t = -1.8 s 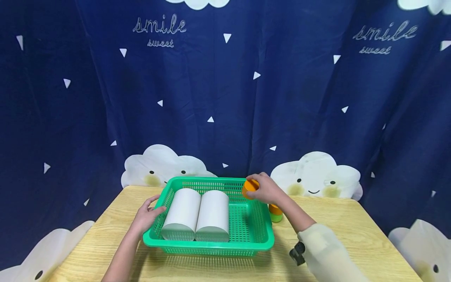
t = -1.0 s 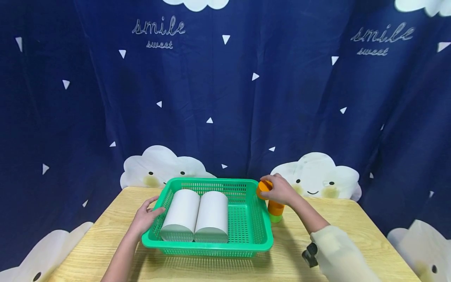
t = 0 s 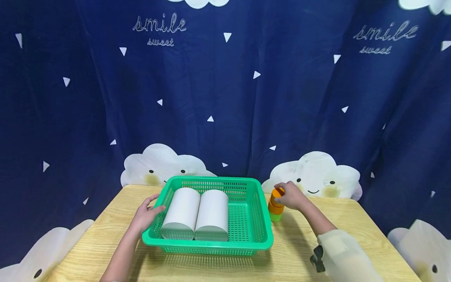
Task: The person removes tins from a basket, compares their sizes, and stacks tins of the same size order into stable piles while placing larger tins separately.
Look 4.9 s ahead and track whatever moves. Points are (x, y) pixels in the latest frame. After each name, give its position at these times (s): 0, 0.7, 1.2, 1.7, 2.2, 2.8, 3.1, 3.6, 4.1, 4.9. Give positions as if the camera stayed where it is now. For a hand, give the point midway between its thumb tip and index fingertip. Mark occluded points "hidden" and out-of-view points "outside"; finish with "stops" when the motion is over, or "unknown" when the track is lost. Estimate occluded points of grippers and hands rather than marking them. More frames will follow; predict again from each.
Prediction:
right hand: (277, 195) (275, 194) (275, 195) (277, 191) (273, 186) (256, 189) (247, 192) (235, 197) (229, 200) (221, 199)

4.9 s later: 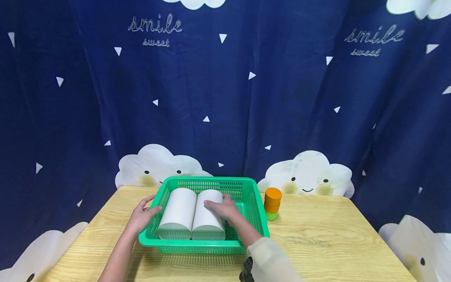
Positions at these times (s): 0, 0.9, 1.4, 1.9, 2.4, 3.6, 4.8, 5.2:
large white tin: (209, 214) (211, 215) (213, 212) (217, 207) (222, 202) (244, 203) (270, 202) (281, 203)
right hand: (218, 198) (217, 201) (217, 196) (220, 188) (227, 184) (248, 184) (273, 183) (284, 184)

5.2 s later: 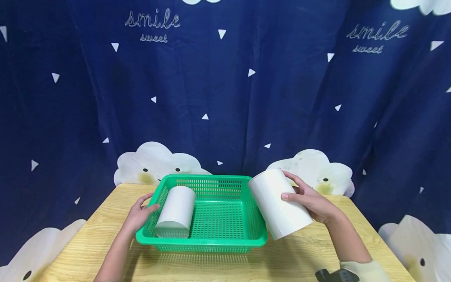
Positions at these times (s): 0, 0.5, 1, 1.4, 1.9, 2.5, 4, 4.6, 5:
large white tin: (280, 203) (294, 205) (307, 203) (313, 201) (315, 201) (315, 203) (308, 204) (304, 203) (302, 203)
right hand: (284, 183) (299, 185) (314, 185) (322, 185) (325, 186) (326, 190) (316, 193) (311, 192) (308, 193)

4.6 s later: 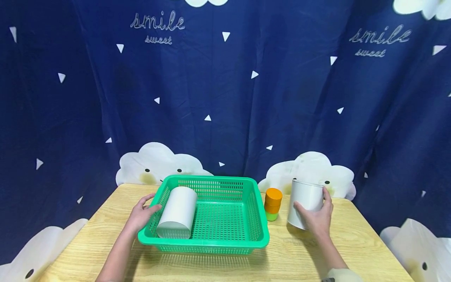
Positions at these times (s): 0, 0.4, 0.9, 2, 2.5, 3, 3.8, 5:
right hand: (312, 194) (309, 195) (310, 198) (307, 198) (307, 198) (307, 197) (314, 197) (296, 181)

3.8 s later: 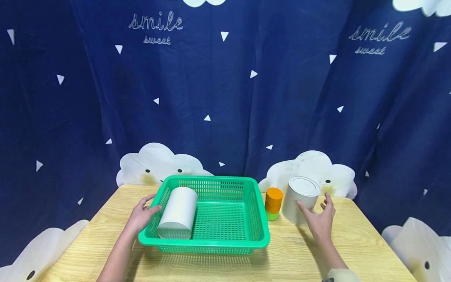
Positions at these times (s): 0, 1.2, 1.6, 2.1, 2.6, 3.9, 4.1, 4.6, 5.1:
right hand: (314, 197) (296, 180) (271, 179) (248, 181) (230, 183) (201, 194) (198, 195) (192, 199) (188, 198)

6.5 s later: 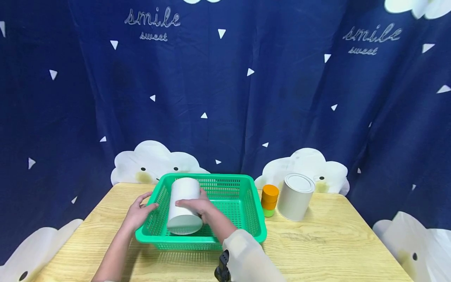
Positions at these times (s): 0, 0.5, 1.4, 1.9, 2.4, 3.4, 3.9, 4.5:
large white tin: (185, 206) (190, 203) (204, 198) (213, 196) (222, 197) (242, 202) (252, 204) (269, 212)
right hand: (191, 194) (195, 191) (211, 187) (219, 185) (229, 186) (250, 190) (262, 193) (279, 198)

